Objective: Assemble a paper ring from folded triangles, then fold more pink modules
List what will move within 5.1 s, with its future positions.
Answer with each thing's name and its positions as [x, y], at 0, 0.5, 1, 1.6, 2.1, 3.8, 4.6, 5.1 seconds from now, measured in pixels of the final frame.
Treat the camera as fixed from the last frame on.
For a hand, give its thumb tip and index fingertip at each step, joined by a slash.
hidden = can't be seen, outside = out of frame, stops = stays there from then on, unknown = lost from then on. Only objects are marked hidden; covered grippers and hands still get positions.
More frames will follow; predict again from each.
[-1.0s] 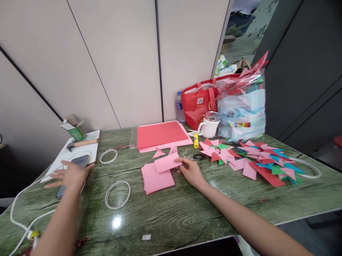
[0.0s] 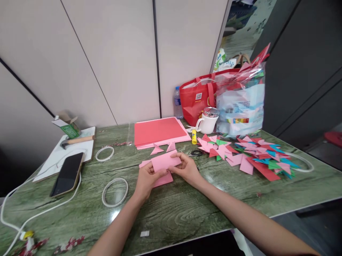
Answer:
pink paper square: [166, 161] [164, 161] [166, 158] [164, 163] [164, 163] [161, 161] [160, 168] [162, 165]
left hand: [167, 171]/[165, 162] [164, 169]/[161, 160] [161, 164]/[159, 160] [161, 164]/[155, 154] [163, 166]/[153, 151] unknown
right hand: [170, 168]/[172, 158] [172, 166]/[170, 162] [183, 150]/[179, 147] [169, 169]/[164, 161] [169, 167]/[165, 158] [167, 171]/[173, 181] [168, 181]/[163, 171] [168, 173]/[167, 171]

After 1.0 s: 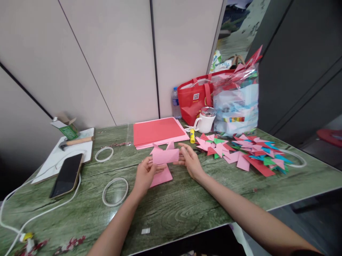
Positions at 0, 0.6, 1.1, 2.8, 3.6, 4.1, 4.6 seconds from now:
pink paper square: [166, 156] [163, 162] [163, 162] [160, 160] [160, 166] [162, 164] [167, 161]
left hand: [160, 162]/[159, 159] [161, 162]/[154, 153] [163, 164]/[153, 150] unknown
right hand: [182, 148]/[178, 146] [169, 167]/[164, 159] [168, 166]/[164, 156] [167, 169]/[173, 179] [167, 179]/[163, 169] [168, 171]/[167, 170] [172, 162]/[173, 148]

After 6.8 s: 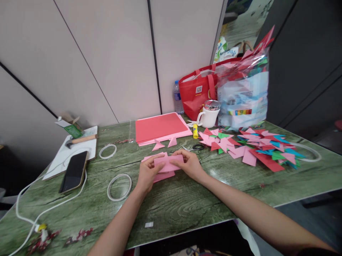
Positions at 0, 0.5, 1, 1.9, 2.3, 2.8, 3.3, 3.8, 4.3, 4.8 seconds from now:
left hand: [166, 164]/[164, 155] [164, 162]/[165, 156] [165, 162]/[164, 154] [164, 161]/[163, 156] [162, 160]/[161, 156] [162, 161]/[162, 157] [169, 164]/[168, 160] [172, 168]/[170, 166] [168, 164]/[168, 165] [164, 160]/[166, 161]
right hand: [171, 161]/[173, 157] [171, 162]/[173, 157] [171, 162]/[173, 157] [171, 162]/[173, 157] [173, 157]/[176, 156] [172, 159]/[174, 157] [171, 162]/[173, 164] [172, 160]/[174, 161] stops

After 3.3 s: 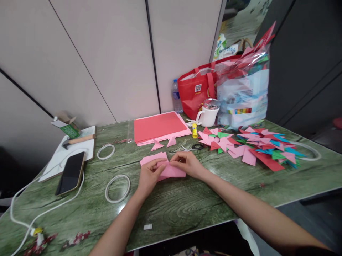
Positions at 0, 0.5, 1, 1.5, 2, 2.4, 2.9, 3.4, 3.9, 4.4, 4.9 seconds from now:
pink paper square: [170, 170] [170, 166] [171, 165] [171, 165] [171, 162] stops
left hand: [168, 165]/[167, 161] [171, 168]/[169, 167] [167, 164]/[167, 165] [163, 161]/[165, 161] [164, 160]/[168, 169] [172, 166]/[173, 175] [175, 168]/[176, 177] [179, 170]/[182, 178] [179, 172]/[185, 181] [177, 169]/[184, 183] [180, 174]/[184, 183]
right hand: [170, 163]/[172, 164] [171, 161]/[174, 161] [172, 160]/[173, 160] stops

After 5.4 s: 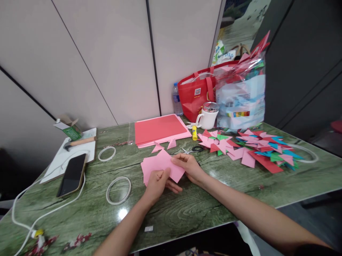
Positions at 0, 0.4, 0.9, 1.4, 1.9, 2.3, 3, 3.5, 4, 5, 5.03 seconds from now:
pink paper square: [171, 166] [171, 157] [167, 158] [169, 156] [168, 158] [167, 156] [167, 157] [167, 157] stops
left hand: [172, 167]/[173, 179] [171, 165]/[171, 162] [167, 164]/[169, 166] [161, 161]/[154, 148] [166, 172]/[173, 166] [168, 171]/[170, 167] [167, 166]/[153, 148] [167, 165]/[162, 156] [167, 166]/[164, 159] stops
right hand: [172, 161]/[173, 161] [176, 155]/[176, 155] [170, 166]/[166, 156] [174, 157]/[173, 158] [174, 159]/[173, 158] [174, 158]/[172, 156] [171, 171]/[168, 159] [170, 167]/[169, 158] stops

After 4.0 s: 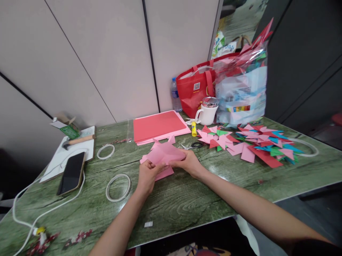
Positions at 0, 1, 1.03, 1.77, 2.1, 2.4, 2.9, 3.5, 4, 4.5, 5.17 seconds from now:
pink paper square: [165, 154] [162, 154] [162, 154] [163, 155] [163, 155] [164, 156] [163, 155] [163, 154] [163, 154] [166, 151] [159, 149]
left hand: [166, 163]/[163, 156] [165, 162]/[160, 157] [165, 162]/[161, 158] [165, 162]/[161, 157] [166, 162]/[162, 157] [167, 163]/[163, 158] [166, 162]/[161, 157] [166, 162]/[162, 157] [170, 166]/[167, 160] [167, 164]/[164, 161] [160, 160]/[157, 151]
right hand: [169, 164]/[168, 155] [168, 164]/[166, 156] [168, 163]/[166, 156] [169, 162]/[167, 158] [169, 163]/[166, 161] [168, 164]/[166, 161] [172, 165]/[167, 160] [169, 163]/[164, 161] [170, 162]/[165, 159] [172, 158]/[168, 155] [168, 164]/[163, 155]

